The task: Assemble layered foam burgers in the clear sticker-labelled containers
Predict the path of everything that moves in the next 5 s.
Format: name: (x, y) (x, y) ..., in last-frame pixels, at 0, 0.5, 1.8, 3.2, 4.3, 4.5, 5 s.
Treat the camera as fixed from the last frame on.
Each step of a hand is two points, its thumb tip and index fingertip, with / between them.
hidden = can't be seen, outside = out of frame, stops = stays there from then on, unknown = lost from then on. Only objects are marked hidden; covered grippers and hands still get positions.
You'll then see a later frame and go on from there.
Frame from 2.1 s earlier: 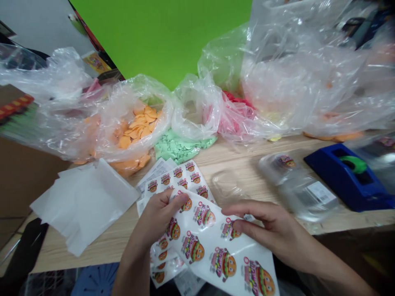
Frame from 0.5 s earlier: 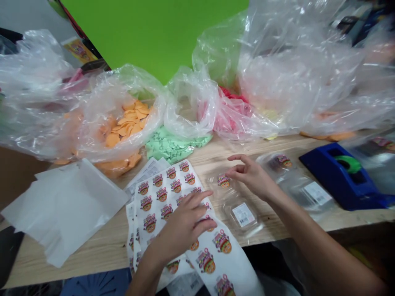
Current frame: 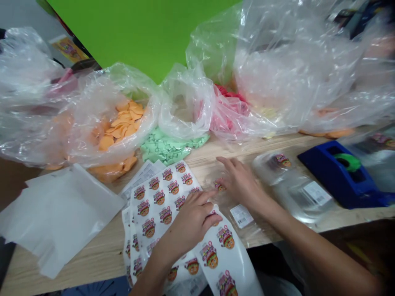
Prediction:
mostly used burger sticker sheet: (219, 253) (232, 255) (203, 272) (166, 237) (164, 236) (164, 236) (166, 233)
clear plastic clamshell container: (236, 208) (234, 204) (281, 189) stops
single burger logo sticker: (219, 186) (220, 184) (282, 170) stops
pile of white backing sheets: (60, 215) (60, 215) (60, 215) (60, 215) (15, 227) (19, 218) (35, 207)
left hand: (222, 218)/(215, 224) (223, 221)/(220, 232) (173, 228)/(174, 240) unknown
right hand: (223, 176)/(221, 158) (227, 182)/(231, 172) (234, 289)/(228, 290) (175, 215)/(183, 194) (184, 219)/(186, 200) (183, 218)/(187, 197) (185, 209)/(190, 195)

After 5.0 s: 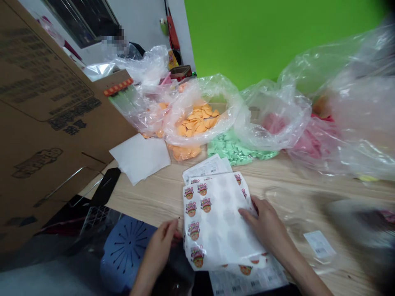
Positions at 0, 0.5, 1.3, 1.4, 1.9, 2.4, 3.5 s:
mostly used burger sticker sheet: (219, 220) (223, 220) (280, 176) (323, 153) (287, 179) (228, 229) (246, 192)
full burger sticker sheet: (221, 222) (221, 222) (221, 222) (221, 222) (210, 213) hidden (228, 252)
left hand: (177, 216)/(179, 224) (196, 222)/(198, 219) (198, 223)/(194, 219) (197, 224)/(194, 218) (189, 214)/(185, 206) (209, 227)/(207, 208) (186, 210)/(192, 199)
right hand: (243, 208)/(247, 198) (246, 208)/(246, 199) (312, 188)/(320, 181) (357, 184)/(371, 172) (297, 193)/(298, 189) (256, 215)/(256, 201) (266, 205)/(263, 189)

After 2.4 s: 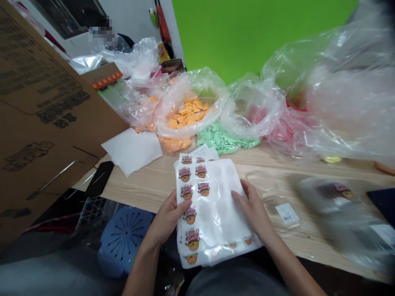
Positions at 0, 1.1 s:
mostly used burger sticker sheet: (211, 206) (224, 171)
left hand: (192, 202)/(193, 189) (170, 186)/(178, 180)
right hand: (235, 193)/(237, 182) (239, 180)/(238, 168)

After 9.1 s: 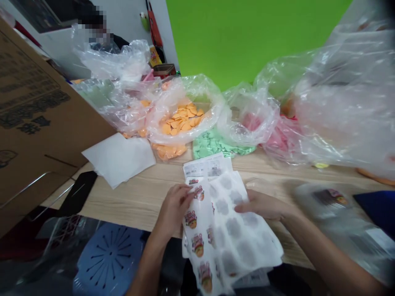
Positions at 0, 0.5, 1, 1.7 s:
partly used burger sticker sheet: (201, 243) (230, 238) (227, 248) (220, 249)
right hand: (238, 211)/(227, 202) (237, 197)/(230, 200) (239, 197)/(231, 201) (242, 199)/(234, 197)

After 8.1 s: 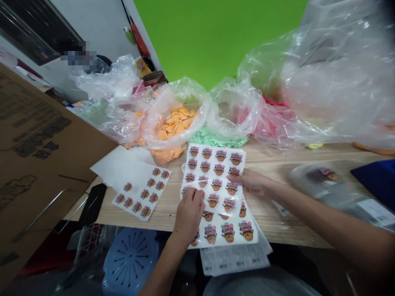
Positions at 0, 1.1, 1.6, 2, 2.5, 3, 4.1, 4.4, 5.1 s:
full burger sticker sheet: (213, 179) (214, 184) (212, 182) (212, 183) (210, 178) (213, 179) (210, 185) (208, 186) (205, 190)
left hand: (199, 200)/(205, 198) (173, 203)/(181, 200) (186, 208)/(187, 212) (186, 207)/(186, 210) (206, 211)/(205, 216) (198, 206)/(199, 211) (197, 214)/(205, 211) (178, 214)/(181, 210) (177, 208)/(183, 200)

